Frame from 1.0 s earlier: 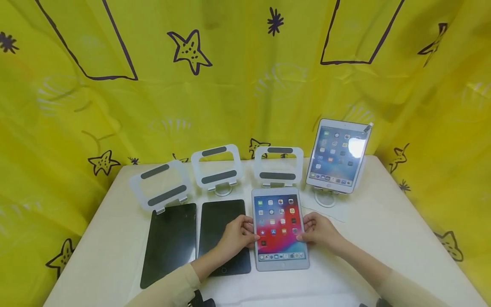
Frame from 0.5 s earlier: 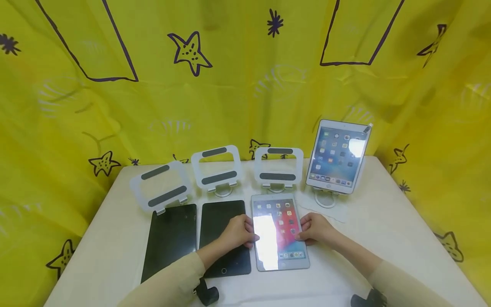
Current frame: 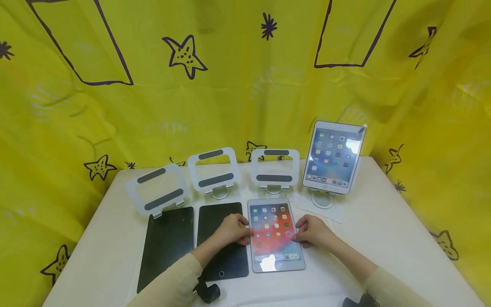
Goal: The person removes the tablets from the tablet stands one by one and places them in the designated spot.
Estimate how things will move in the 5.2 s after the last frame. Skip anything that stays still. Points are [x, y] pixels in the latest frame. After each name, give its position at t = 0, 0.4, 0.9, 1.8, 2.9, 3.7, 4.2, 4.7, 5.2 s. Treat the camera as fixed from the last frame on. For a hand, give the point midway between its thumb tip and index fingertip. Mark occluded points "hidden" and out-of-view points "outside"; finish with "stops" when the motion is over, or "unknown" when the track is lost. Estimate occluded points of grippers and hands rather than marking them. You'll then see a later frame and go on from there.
white tablet with blue wallpaper: [335, 158] [335, 158] [335, 158] [335, 158] [334, 159] [334, 159] [334, 159] [341, 159] [342, 170]
left hand: [255, 230] [258, 224] [271, 219] [299, 186] [314, 159] [317, 161] [309, 162] [316, 159] [317, 171]
right hand: [299, 234] [307, 225] [314, 219] [340, 195] [360, 158] [359, 160] [358, 160] [365, 162] [368, 173]

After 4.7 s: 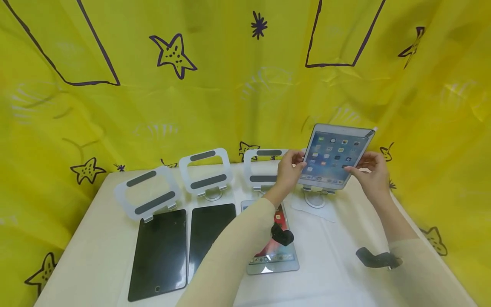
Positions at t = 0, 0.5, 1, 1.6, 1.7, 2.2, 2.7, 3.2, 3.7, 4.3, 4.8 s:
white tablet with blue wallpaper: [334, 159] [334, 169] [332, 182] [329, 199] [330, 202] [329, 219] [326, 226] [324, 231] [325, 237] [320, 228] [319, 229]
left hand: [309, 159] [310, 171] [309, 184] [309, 203] [309, 205] [309, 221] [308, 229] [307, 233] [307, 239] [303, 232] [300, 223]
right hand: [357, 161] [360, 172] [361, 182] [358, 197] [357, 199] [352, 215] [349, 222] [346, 226] [346, 230] [340, 222] [338, 215]

